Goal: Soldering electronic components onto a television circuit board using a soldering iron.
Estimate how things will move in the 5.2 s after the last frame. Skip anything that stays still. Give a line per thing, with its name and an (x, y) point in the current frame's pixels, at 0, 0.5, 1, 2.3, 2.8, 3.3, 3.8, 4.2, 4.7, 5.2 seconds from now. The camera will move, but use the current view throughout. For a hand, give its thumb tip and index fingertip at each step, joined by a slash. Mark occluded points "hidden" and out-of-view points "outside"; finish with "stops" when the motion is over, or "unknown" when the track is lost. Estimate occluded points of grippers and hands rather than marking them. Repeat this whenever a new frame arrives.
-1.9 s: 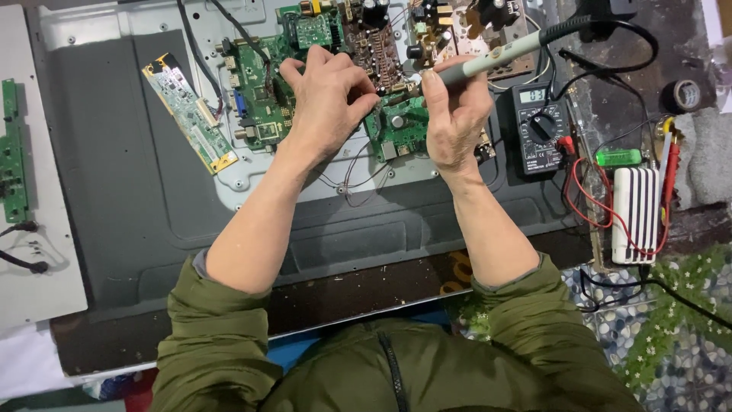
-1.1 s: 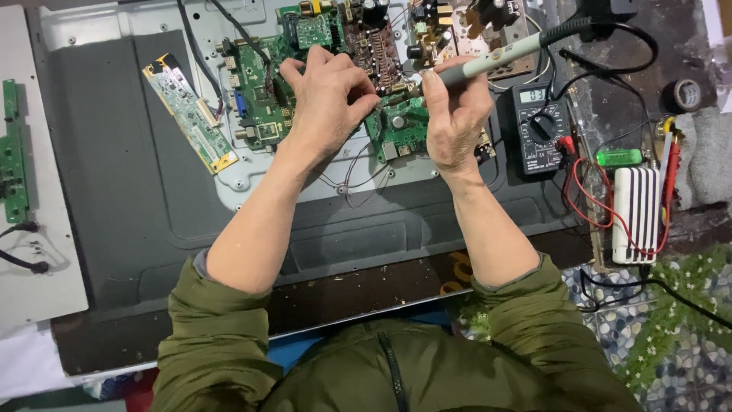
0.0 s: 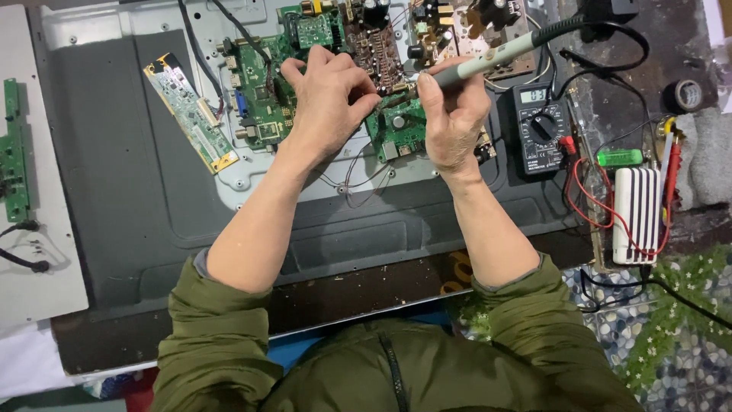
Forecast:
grey and white soldering iron: (477, 64) (475, 68) (480, 66) (481, 65) (480, 63) (481, 63) (481, 62) (475, 68) (480, 68) (483, 94)
right hand: (424, 76)/(432, 74) (422, 79)/(430, 77) (430, 75)/(437, 75) (430, 72)/(437, 75) (428, 72)/(437, 74) (429, 73)/(437, 72) (431, 72)/(437, 71) (424, 79)/(430, 77) (428, 77)/(436, 75) (422, 99)/(429, 93)

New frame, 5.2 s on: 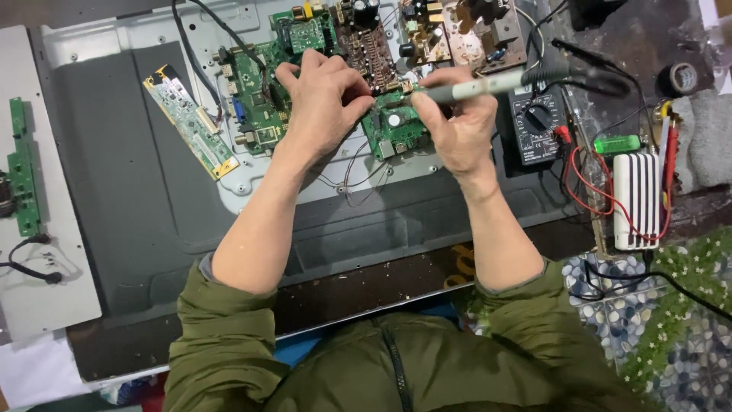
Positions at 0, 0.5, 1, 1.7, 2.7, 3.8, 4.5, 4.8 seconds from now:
grey and white soldering iron: (475, 88) (470, 120) (471, 121) (473, 119) (472, 119) (475, 119) (470, 135) (475, 123)
thin red and black wire: (333, 184) (333, 184) (333, 184) (332, 184) (333, 185) (333, 184) (345, 185) (350, 185)
left hand: (377, 101)/(365, 99) (377, 101)/(365, 97) (376, 102)/(365, 97) (376, 100)/(365, 97) (377, 101)/(364, 98) (377, 102)/(365, 96) (371, 115)/(360, 118) (381, 114)/(370, 112)
right hand: (415, 96)/(422, 90) (412, 106)/(419, 102) (415, 106)/(423, 106) (419, 107)/(425, 106) (417, 106)/(423, 107) (420, 104)/(424, 107) (414, 122)/(421, 126) (418, 127)/(425, 108)

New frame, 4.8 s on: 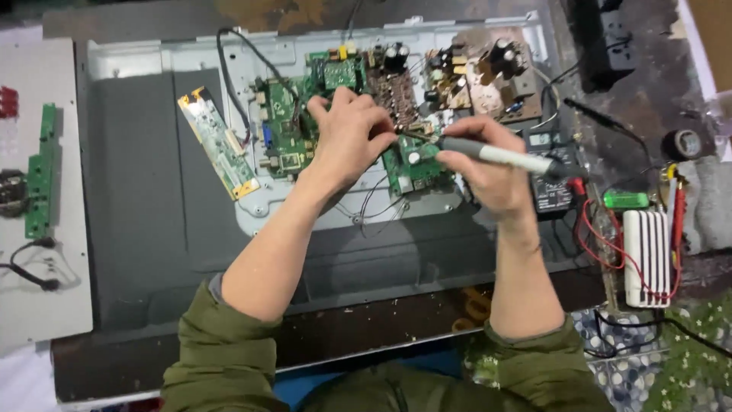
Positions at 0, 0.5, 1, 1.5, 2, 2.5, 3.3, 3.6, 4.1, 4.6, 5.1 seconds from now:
grey and white soldering iron: (498, 154) (526, 96) (513, 117) (510, 118) (510, 123) stops
thin red and black wire: (364, 206) (353, 198) (348, 196) stops
left hand: (400, 137)/(388, 134) (402, 115)/(389, 112) stops
right hand: (439, 154)/(447, 136) (467, 107)/(473, 101) (458, 109)/(465, 109) (453, 111)/(460, 111) (452, 111)/(458, 115) stops

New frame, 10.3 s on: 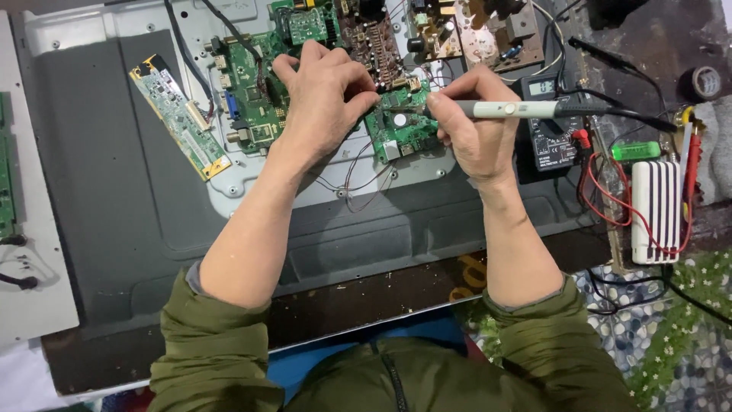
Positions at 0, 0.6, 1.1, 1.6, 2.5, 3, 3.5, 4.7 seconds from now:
grey and white soldering iron: (492, 109) (495, 109) (496, 110) (497, 110) (494, 111) (496, 112) (501, 108) (502, 120)
right hand: (430, 92)/(440, 101) (431, 95)/(442, 101) (435, 94)/(445, 99) (434, 94)/(444, 100) (432, 98)/(441, 104) (436, 95)/(444, 103) (436, 95)/(446, 99) (442, 105)/(448, 107)

